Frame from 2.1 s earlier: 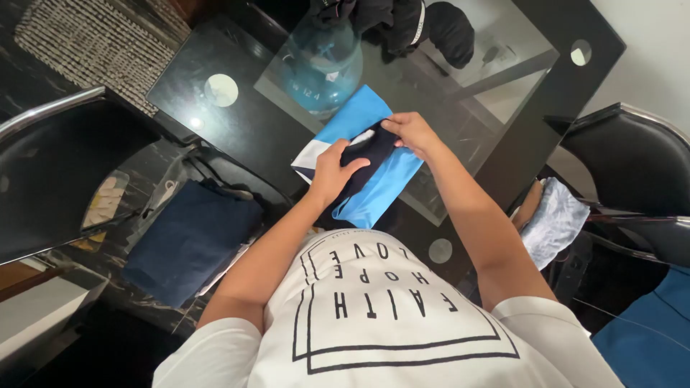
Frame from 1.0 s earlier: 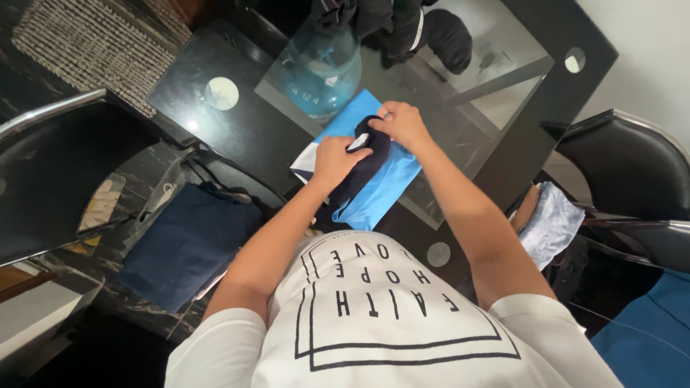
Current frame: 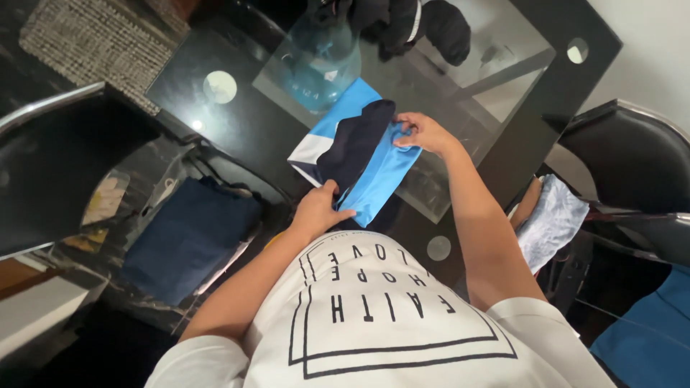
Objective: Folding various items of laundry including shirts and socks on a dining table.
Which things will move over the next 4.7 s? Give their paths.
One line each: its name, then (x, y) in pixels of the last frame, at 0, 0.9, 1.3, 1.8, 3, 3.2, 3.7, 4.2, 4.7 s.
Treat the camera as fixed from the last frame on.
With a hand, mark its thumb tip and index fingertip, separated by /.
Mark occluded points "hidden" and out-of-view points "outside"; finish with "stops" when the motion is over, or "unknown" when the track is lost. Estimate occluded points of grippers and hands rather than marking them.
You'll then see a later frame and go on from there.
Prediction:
bright blue shirt with navy collar: (356, 153) (342, 144) (338, 134) (341, 131) (346, 156) (338, 156) (343, 173) (440, 248) (501, 293)
left hand: (352, 213)/(334, 195) (290, 157)/(297, 150) (357, 174)/(360, 139) (334, 150)/(337, 121) (312, 149)/(299, 140) (290, 141)/(283, 141) (340, 187)/(324, 153) (445, 261)/(437, 231) (514, 306)/(496, 266)
right hand: (396, 145)/(394, 122) (365, 94)/(362, 85) (366, 96)/(369, 86) (382, 137)/(378, 133) (349, 176)/(364, 140) (353, 179)/(365, 141) (359, 166)/(365, 157) (482, 262)/(459, 242) (533, 320)/(524, 294)

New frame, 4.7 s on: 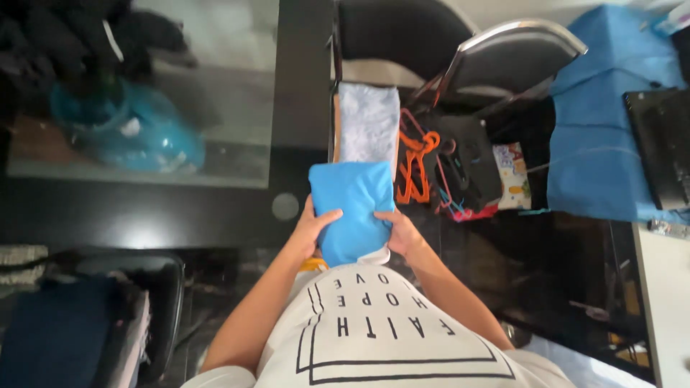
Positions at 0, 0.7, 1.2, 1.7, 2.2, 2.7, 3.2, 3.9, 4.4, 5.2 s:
bright blue shirt with navy collar: (353, 211) (379, 121) (367, 122) stops
left hand: (340, 213)/(324, 190) (373, 116)/(349, 87) (374, 141)/(359, 99) (367, 156)/(339, 117) (372, 154)/(344, 110) (368, 153)/(338, 117) (307, 247)/(266, 247) outside outside outside
right hand: (376, 213)/(368, 197) (406, 121)/(398, 108) (389, 122)/(387, 108) (349, 131)/(343, 100) (358, 133)/(352, 101) (356, 145)/(347, 116) (301, 248)/(273, 241) outside outside unknown

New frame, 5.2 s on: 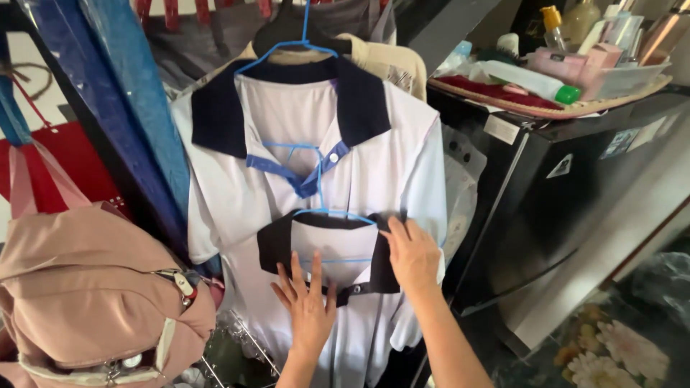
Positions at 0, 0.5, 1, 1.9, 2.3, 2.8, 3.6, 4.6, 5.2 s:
white polo shirt with black collar: (329, 296) (331, 296) (341, 306) outside outside outside outside outside outside
blue wire hanger: (329, 231) (332, 225) (376, 232) outside outside outside outside outside outside
left hand: (333, 287)/(317, 254) (284, 257)/(274, 229) (312, 260)/(287, 231) outside outside outside outside outside outside
right hand: (384, 234)/(391, 221) (387, 225)/(391, 213) (429, 238)/(434, 232) outside outside outside outside outside outside

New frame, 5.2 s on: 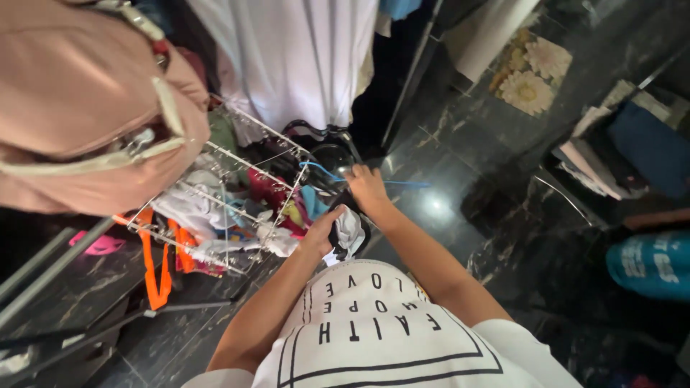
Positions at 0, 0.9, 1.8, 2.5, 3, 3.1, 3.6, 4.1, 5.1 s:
white polo shirt with black collar: (345, 232) (579, 242) outside outside outside outside outside outside outside
blue wire hanger: (361, 180) (408, 166) hidden hidden hidden hidden hidden hidden hidden
left hand: (344, 206)/(350, 212) (608, 235)/(610, 259) (665, 162)/(678, 170) outside outside outside outside outside outside
right hand: (352, 183)/(348, 177) (553, 235)/(542, 223) outside outside outside outside outside outside outside

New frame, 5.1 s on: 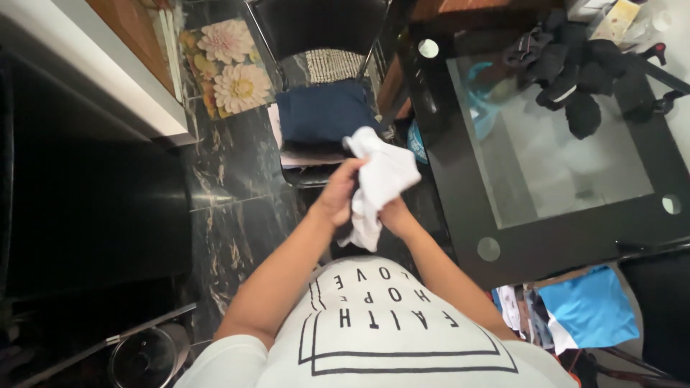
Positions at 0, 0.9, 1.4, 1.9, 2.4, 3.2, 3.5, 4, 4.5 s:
white polo shirt with black collar: (375, 185) (343, 200) (339, 198) (326, 184) (274, 194) (323, 189) (331, 183) (316, 186) (333, 201)
left hand: (363, 162)/(385, 161) (347, 206)/(338, 177) (316, 160)/(333, 153) (286, 158)/(314, 158) (211, 136)/(232, 122) (315, 138)/(332, 141) (325, 198)/(321, 175) (310, 141)/(325, 143) (307, 202)/(305, 184)
right hand: (371, 192)/(367, 178) (374, 159)/(357, 158) (347, 199)/(356, 165) (332, 198)/(327, 187) (328, 219)/(309, 210) (346, 210)/(363, 156) (418, 127)/(411, 119) (332, 222)/(334, 178) (356, 157)/(345, 157)

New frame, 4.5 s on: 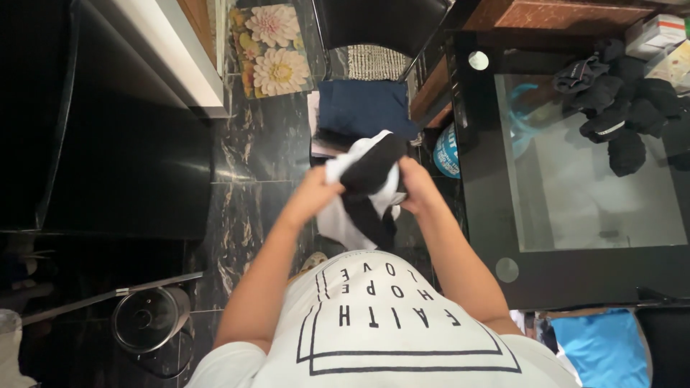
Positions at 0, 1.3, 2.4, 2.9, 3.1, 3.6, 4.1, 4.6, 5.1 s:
white polo shirt with black collar: (364, 191) (351, 205) (348, 204) (362, 206) (363, 209) (359, 211) (368, 206) (368, 210) (362, 200)
left hand: (339, 187)/(339, 170) (351, 180)/(350, 186) (355, 174)/(354, 170) (366, 180)/(372, 181) (370, 182)/(373, 186) (372, 185)/(374, 185) (380, 194)/(376, 172) (370, 192)/(370, 184) (362, 175)/(365, 169)
right hand: (396, 151)/(384, 150) (402, 176)/(402, 178) (403, 188)/(399, 177) (387, 195)/(389, 186) (388, 196)/(389, 188) (382, 195)/(385, 186) (386, 186)/(389, 174) (385, 190)/(382, 183) (385, 184)/(396, 160)

